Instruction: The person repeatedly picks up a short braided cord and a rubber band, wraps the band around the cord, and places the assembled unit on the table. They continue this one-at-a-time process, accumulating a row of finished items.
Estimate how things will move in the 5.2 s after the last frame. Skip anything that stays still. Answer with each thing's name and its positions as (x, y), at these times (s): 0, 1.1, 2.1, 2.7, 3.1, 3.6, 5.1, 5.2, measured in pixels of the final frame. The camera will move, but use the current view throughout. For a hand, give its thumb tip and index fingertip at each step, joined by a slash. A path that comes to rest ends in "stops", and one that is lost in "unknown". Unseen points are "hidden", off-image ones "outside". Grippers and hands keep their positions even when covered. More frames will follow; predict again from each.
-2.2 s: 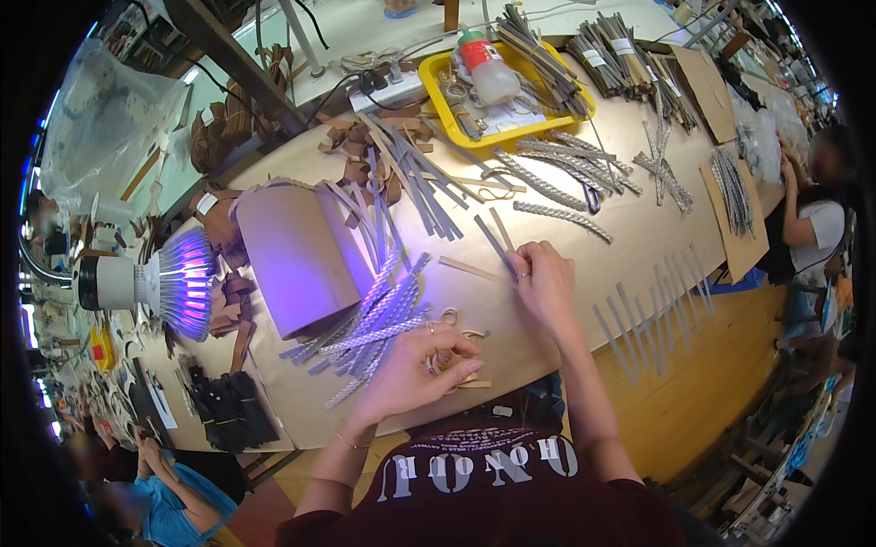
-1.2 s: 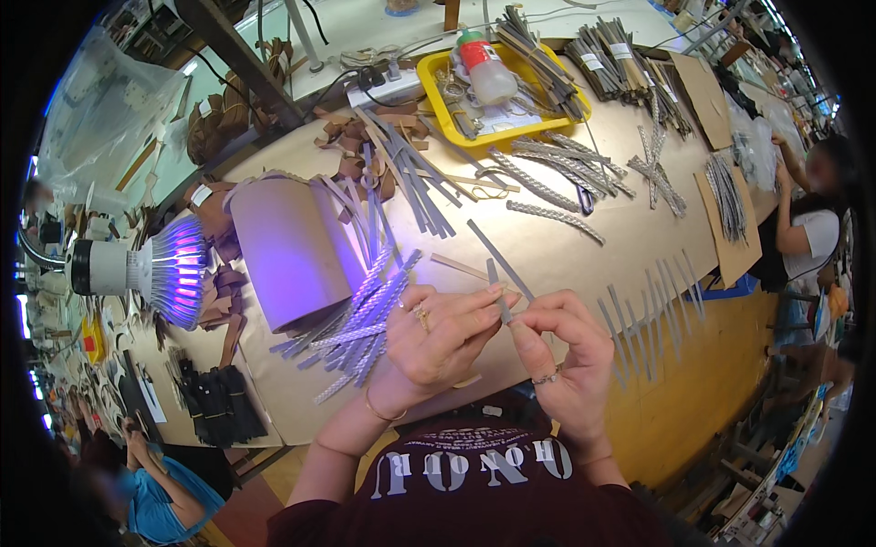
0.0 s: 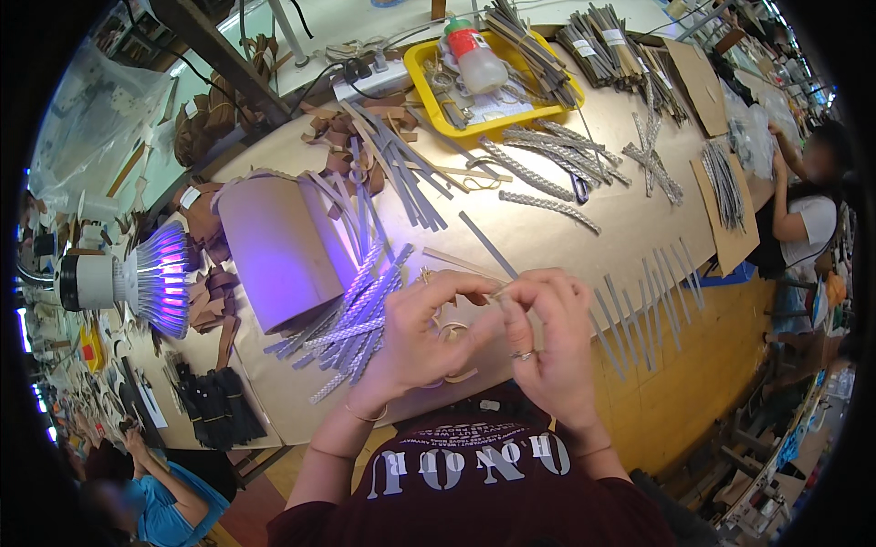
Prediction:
gray strip with tan backing: (500, 293) (476, 284) (676, 258) (666, 261) (675, 268) stops
gray strip with tan backing: (489, 243) (489, 243) (489, 243) (489, 243) (482, 239) (465, 288) (485, 271) (507, 245)
left hand: (485, 309)/(486, 286) (420, 305)/(424, 296) (503, 341)/(507, 317) (512, 370)/(517, 342) (485, 356)/(486, 329) (453, 297)/(448, 268) (427, 287)/(440, 269) (339, 308)/(342, 280)
right hand: (511, 302)/(510, 298) (472, 345)/(489, 320) (661, 253)/(659, 268) (670, 243)/(692, 254) (492, 261)/(507, 256) (489, 310)/(495, 301) (527, 297)/(528, 285) (549, 287)/(548, 282)

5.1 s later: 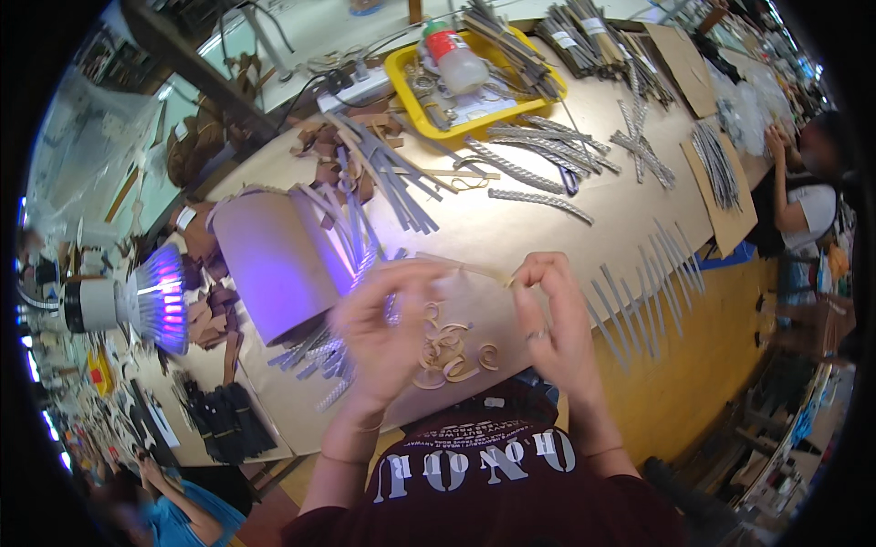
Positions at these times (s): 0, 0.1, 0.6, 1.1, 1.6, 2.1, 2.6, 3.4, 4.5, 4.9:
gray strip with tan backing: (474, 269) (498, 242) (496, 302) (478, 306) (461, 309) (450, 330) (536, 306) (537, 323) (586, 305) (578, 331)
left hand: (417, 289)/(429, 271) (330, 315)/(331, 288) (473, 320)/(477, 300) (341, 348)/(347, 330) (250, 370)/(248, 337) (406, 346)/(399, 317) (480, 340)/(451, 291) (506, 333)/(513, 319) (532, 331)/(558, 300) (532, 321)/(541, 273)
right hand: (520, 292)/(521, 280) (543, 281)/(542, 276) (500, 322)/(499, 307) (474, 353)/(480, 326) (500, 301)/(503, 303) (467, 345)/(453, 333) (582, 298)/(571, 277) (534, 360)/(551, 305) (564, 315)/(570, 323) (584, 318)/(600, 313)

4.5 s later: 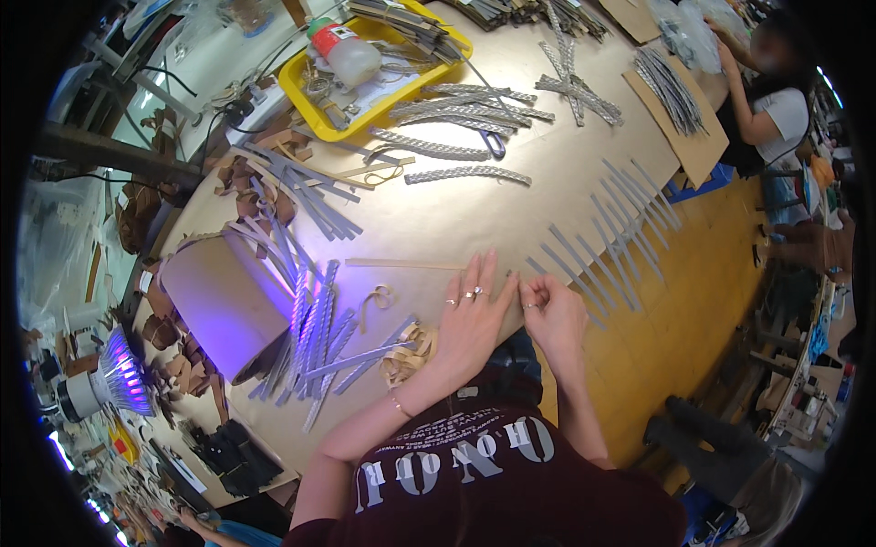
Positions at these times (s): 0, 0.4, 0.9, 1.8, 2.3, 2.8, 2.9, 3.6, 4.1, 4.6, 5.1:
gray strip with tan backing: (541, 275) (528, 311) stops
gray strip with tan backing: (405, 264) (405, 264) (398, 240) (332, 213) hidden hidden hidden hidden hidden hidden hidden
gray strip with tan backing: hidden hidden hidden hidden hidden hidden hidden hidden hidden (369, 214) (377, 258)
gray strip with tan backing: hidden hidden hidden hidden hidden (298, 241) (262, 209) (254, 208) (265, 219) stops
left hand: (492, 311)/(513, 273) (485, 303)/(481, 251) (381, 317)/(372, 289) (390, 324)/(383, 304) (349, 305)/(338, 283) (287, 218)/(275, 219) (267, 221)/(271, 219) (288, 247)/(265, 232) (344, 238)/(333, 204) (339, 245)/(338, 213) (345, 268)/(333, 219)
right hand: (524, 287)/(534, 293) (542, 289)/(560, 279) (455, 265)/(467, 258) (338, 237)/(351, 223) (340, 223)/(355, 215) (358, 228)/(373, 208) (360, 247)/(368, 224) (356, 232)/(367, 221) (384, 227)/(404, 226) (385, 240)/(394, 232) (452, 280)/(449, 279)

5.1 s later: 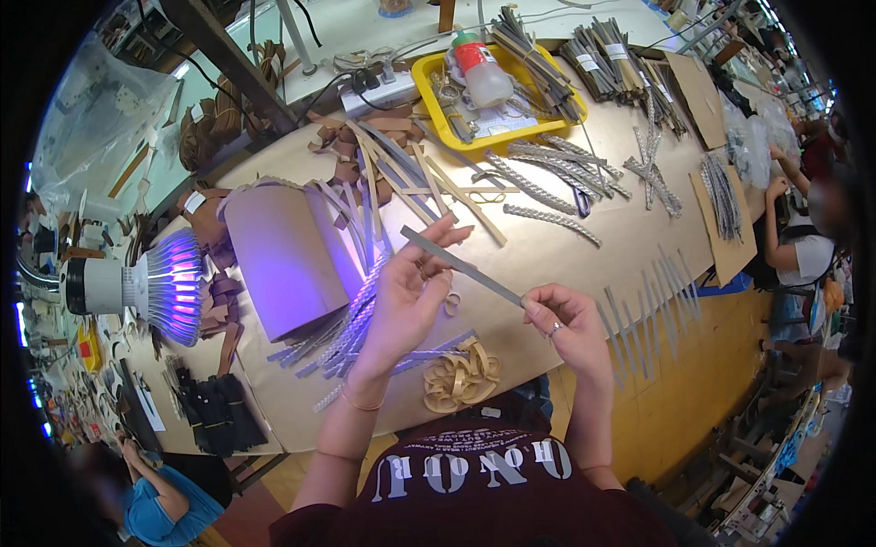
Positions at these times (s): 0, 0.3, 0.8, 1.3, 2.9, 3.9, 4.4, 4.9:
gray strip with tan backing: (463, 267) (473, 264) (398, 247) (389, 243) stops
gray strip with tan backing: hidden hidden (437, 199) (466, 253) (463, 316) (494, 272) (495, 271) (490, 265)
left hand: (442, 266)/(445, 218) (405, 245)/(409, 211) (377, 258)/(366, 230) (472, 277)/(480, 244) (447, 310)/(447, 299) (496, 337)/(506, 319) (499, 345)/(510, 318) (496, 348)/(506, 316)
right hand: (526, 307)/(521, 305) (534, 301)/(529, 299) (450, 234)/(464, 228) (479, 274)/(477, 265) (474, 329)/(486, 331) (526, 337)/(526, 331) (532, 332)/(532, 326) (529, 329)/(527, 325)

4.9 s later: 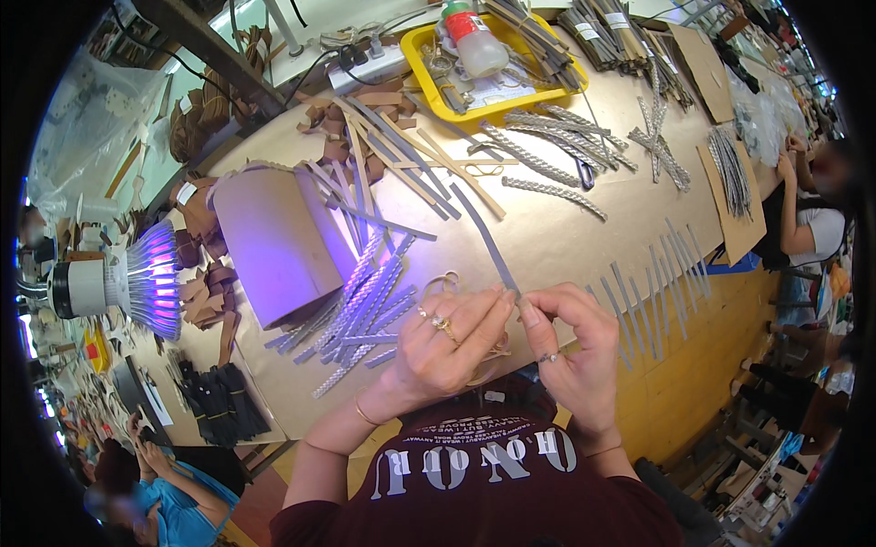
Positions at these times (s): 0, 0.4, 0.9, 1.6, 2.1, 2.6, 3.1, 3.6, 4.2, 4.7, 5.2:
gray strip with tan backing: (486, 241) (479, 236) (475, 236) (507, 253) (426, 279) (326, 360) (467, 371) (673, 338) (549, 325) (564, 345) (564, 345)
bunch of curled tan backing paper: (485, 366) (485, 366) (485, 366) (485, 366) (485, 366) (485, 366) (485, 366) (485, 366) (485, 366) (485, 366) (440, 370)
left hand: (495, 329)/(505, 295) (498, 331)/(503, 291) (499, 331)/(502, 291) (499, 313)/(499, 285) (327, 280)/(323, 268) (294, 399)/(290, 349) (457, 413)/(448, 362) (486, 360)/(486, 360) (441, 347)/(427, 319) (438, 375)/(427, 351) (414, 347)/(406, 336)
right hand: (529, 310)/(527, 305) (521, 306)/(523, 297) (522, 303)/(523, 298) (518, 295)/(519, 290) (494, 304)/(494, 298) (464, 306)/(481, 296) (477, 394)/(475, 368) (660, 349)/(654, 346) (550, 311)/(562, 333) (563, 321)/(588, 336) (441, 363)/(438, 334)

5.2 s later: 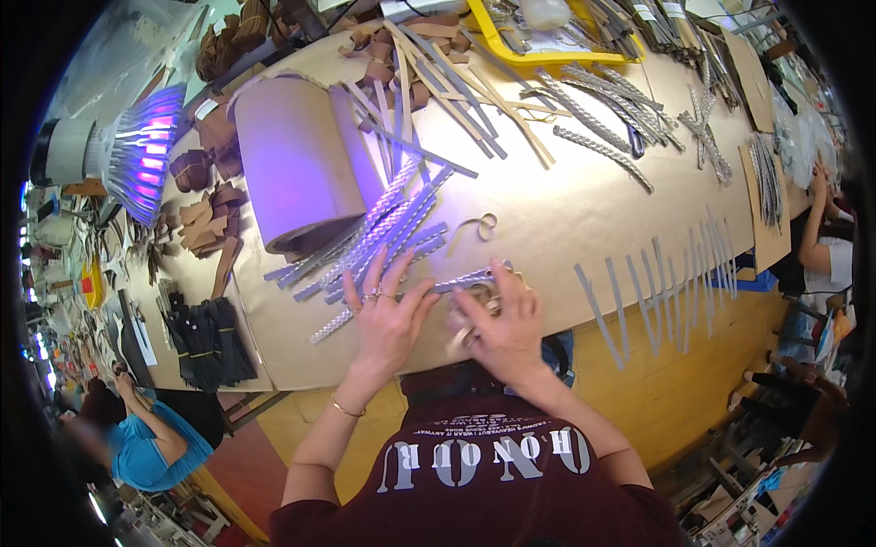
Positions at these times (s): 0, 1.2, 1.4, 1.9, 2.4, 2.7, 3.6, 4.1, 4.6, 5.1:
bunch of curled tan backing paper: (474, 315) (721, 374) (654, 334) hidden hidden hidden hidden hidden hidden hidden
short silver braided cord: hidden hidden hidden hidden hidden hidden (626, 108) (626, 108) (616, 102) (537, 224)
left hand: (431, 299)/(425, 285) (593, 231)/(614, 224) (680, 182)/(690, 166) (689, 206)/(696, 177) (706, 222)/(702, 181) (707, 218)/(706, 183) (512, 176)/(519, 156) (523, 306)/(532, 288) (542, 318)/(553, 299) (505, 176)/(539, 157)
right hand: (459, 320)/(463, 286) (739, 375)/(731, 366) (670, 327)/(663, 325) (615, 258)/(604, 256) (643, 320)/(634, 319) (633, 334)/(624, 330) (684, 145)/(690, 137) (651, 136)/(654, 129) (643, 124)/(645, 127) (553, 285)/(551, 292)

